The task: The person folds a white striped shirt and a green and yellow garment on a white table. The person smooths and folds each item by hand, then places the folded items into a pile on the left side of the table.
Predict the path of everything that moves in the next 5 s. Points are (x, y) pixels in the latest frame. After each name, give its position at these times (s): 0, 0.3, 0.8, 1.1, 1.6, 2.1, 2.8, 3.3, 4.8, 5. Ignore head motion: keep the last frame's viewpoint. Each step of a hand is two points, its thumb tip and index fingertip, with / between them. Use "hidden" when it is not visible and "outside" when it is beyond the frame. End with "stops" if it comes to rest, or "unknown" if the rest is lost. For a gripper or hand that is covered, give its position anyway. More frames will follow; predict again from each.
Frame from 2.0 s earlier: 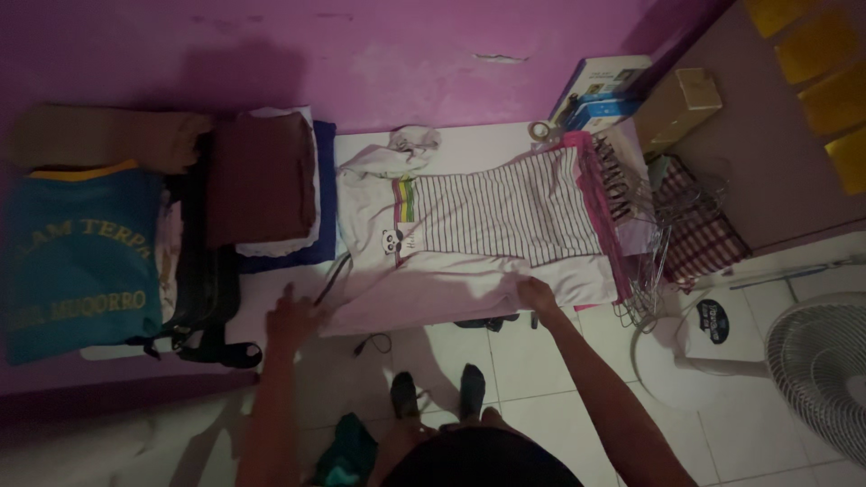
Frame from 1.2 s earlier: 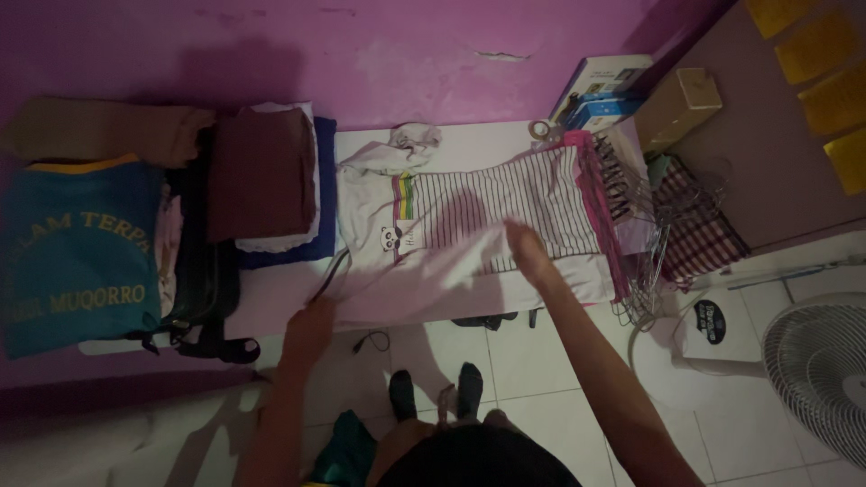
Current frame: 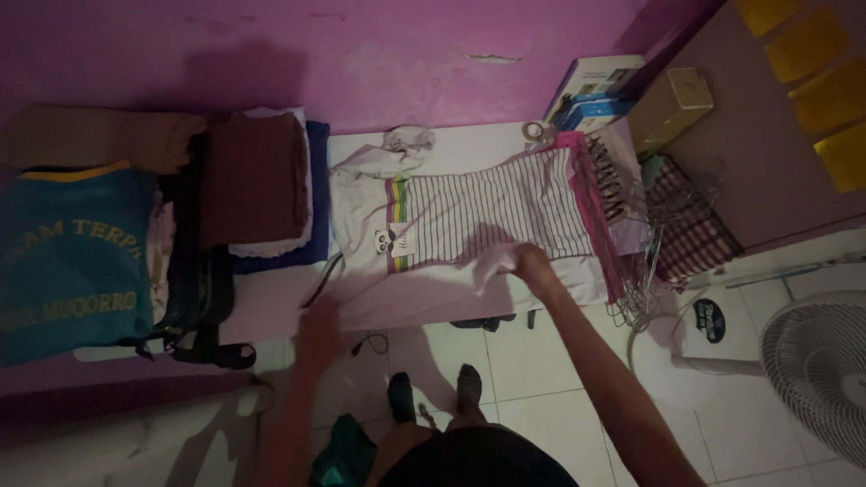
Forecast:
left hand: (352, 326)/(346, 294) (425, 286)/(406, 248) (320, 227)/(319, 227) (292, 214)/(283, 215) (384, 263)/(413, 252) (338, 314)/(333, 300) (312, 312)/(306, 309) (322, 306)/(312, 279) (339, 297)/(336, 276) (337, 301)/(325, 284)
right hand: (507, 243)/(498, 239) (448, 261)/(439, 254) (558, 270)/(554, 246) (542, 269)/(547, 241) (427, 261)/(422, 228) (435, 225)/(442, 214) (514, 272)/(512, 255) (519, 283)/(518, 265) (484, 227)/(490, 234) (492, 254)/(496, 233)

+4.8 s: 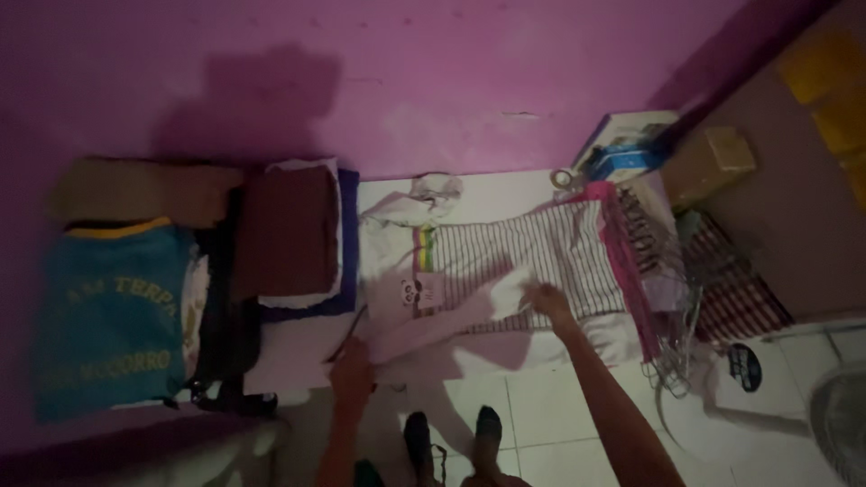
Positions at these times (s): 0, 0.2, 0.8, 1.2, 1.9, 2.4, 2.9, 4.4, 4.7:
left hand: (368, 350)/(365, 329) (364, 352)/(353, 334) (374, 369)/(356, 348) (365, 361)/(351, 351) (405, 354)/(413, 347) (394, 345)/(402, 339) (444, 303)/(439, 292) (360, 341)/(352, 333) (339, 341)/(338, 345)
right hand: (515, 283)/(520, 289) (524, 312)/(526, 289) (522, 302)/(516, 294) (528, 301)/(523, 301) (521, 306)/(531, 302) (518, 298)/(524, 288) (520, 295)/(518, 290) (551, 311)/(545, 281) (555, 331)/(553, 295)

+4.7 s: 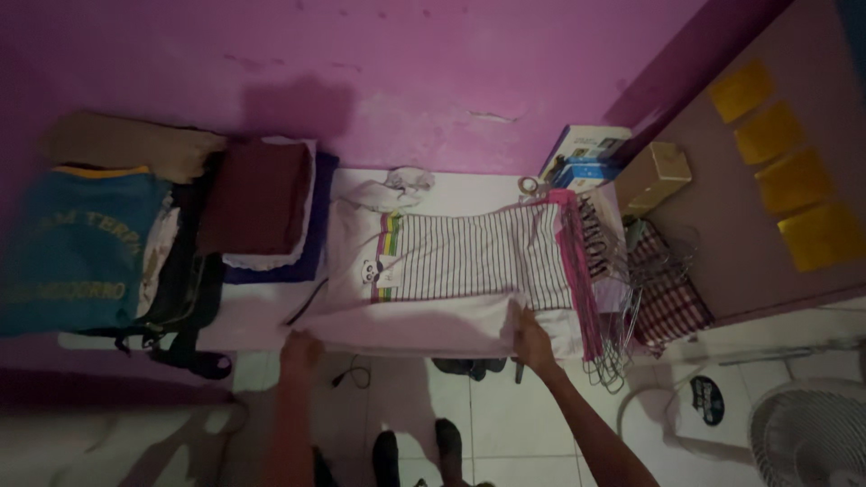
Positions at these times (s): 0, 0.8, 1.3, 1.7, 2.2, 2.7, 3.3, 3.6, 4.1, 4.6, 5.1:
left hand: (306, 318)/(305, 322) (320, 333)/(284, 321) (327, 257)/(320, 245) (336, 214)/(332, 205) (355, 217)/(348, 217) (373, 197)/(355, 192) (347, 212)/(335, 207) (363, 194)/(356, 177) (401, 176)/(395, 166) (367, 146)/(368, 150) (319, 256)/(329, 261)
right hand: (513, 323)/(514, 290) (519, 331)/(510, 300) (515, 268)/(518, 252) (538, 211)/(553, 183) (564, 209)/(566, 209) (561, 212)/(570, 199) (566, 203)/(572, 201) (558, 205)/(565, 212) (563, 206)/(566, 209) (582, 221)/(586, 219) (552, 290)/(555, 282)

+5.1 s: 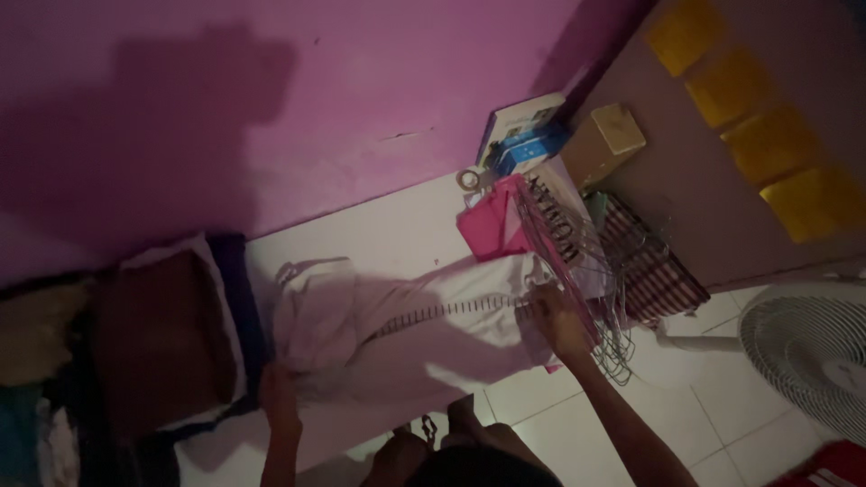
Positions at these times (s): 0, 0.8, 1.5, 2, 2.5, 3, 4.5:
white striped long-sleeved shirt with panda print: (419, 325) (432, 346) (429, 345) (427, 342) (425, 322) (427, 311) (427, 313)
left hand: (275, 354)/(289, 351) (306, 329)/(293, 329) (296, 305)/(288, 316) (269, 302)/(280, 316) (255, 267)/(263, 281) (296, 271)/(282, 271) (444, 300)/(435, 281)
right hand: (531, 299)/(532, 289) (542, 287)/(586, 253) (537, 276)/(546, 282) (559, 266)/(560, 288) (570, 255)/(570, 263) (557, 279)/(562, 280) (588, 290)/(573, 283)

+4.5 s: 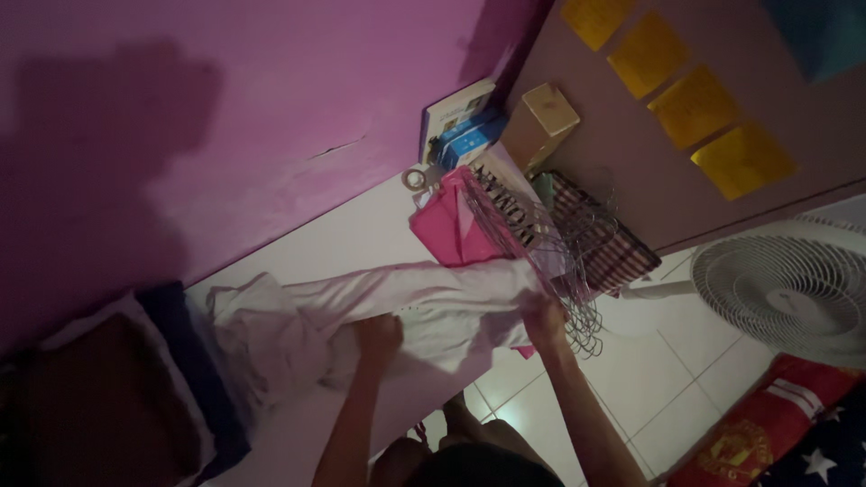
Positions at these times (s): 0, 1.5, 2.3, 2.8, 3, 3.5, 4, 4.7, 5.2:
white striped long-sleeved shirt with panda print: (386, 322) (378, 299) (386, 314) (377, 317) (389, 317) (386, 325) (382, 321) (376, 324) (383, 326)
left hand: (400, 307)/(388, 289) (313, 261)/(311, 258) (315, 321)/(282, 303) (280, 351)/(269, 351) (288, 356)/(288, 350) (313, 382)/(307, 354) (272, 324)/(265, 311) (255, 350)/(264, 332) (269, 313)/(263, 303)
right hand: (539, 273)/(524, 268) (516, 226)/(528, 235) (519, 242)/(521, 247) (415, 288)/(428, 255) (338, 308)/(337, 290) (354, 303)/(350, 280) (453, 260)/(446, 240) (406, 399)/(381, 383) (467, 273)/(468, 263)

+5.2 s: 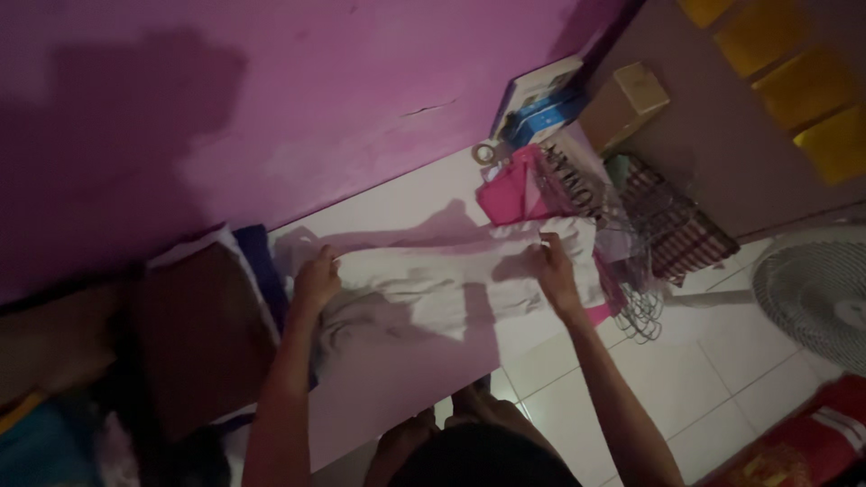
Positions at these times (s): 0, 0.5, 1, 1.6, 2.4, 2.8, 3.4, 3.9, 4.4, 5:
left hand: (339, 259)/(335, 249) (346, 259)/(342, 240) (375, 268)/(368, 243) (359, 271)/(354, 249) (350, 323)/(359, 289) (350, 276)/(349, 278) (352, 270)/(349, 262) (328, 257)/(320, 249) (413, 293)/(416, 272) (445, 306)/(453, 274)
right hand: (536, 242)/(537, 233) (552, 238)/(562, 226) (532, 244)/(539, 240) (464, 234)/(450, 218) (483, 242)/(460, 233) (530, 231)/(508, 216) (531, 247)/(515, 245) (533, 235)/(542, 232) (541, 241)/(595, 225) (553, 242)/(584, 225)

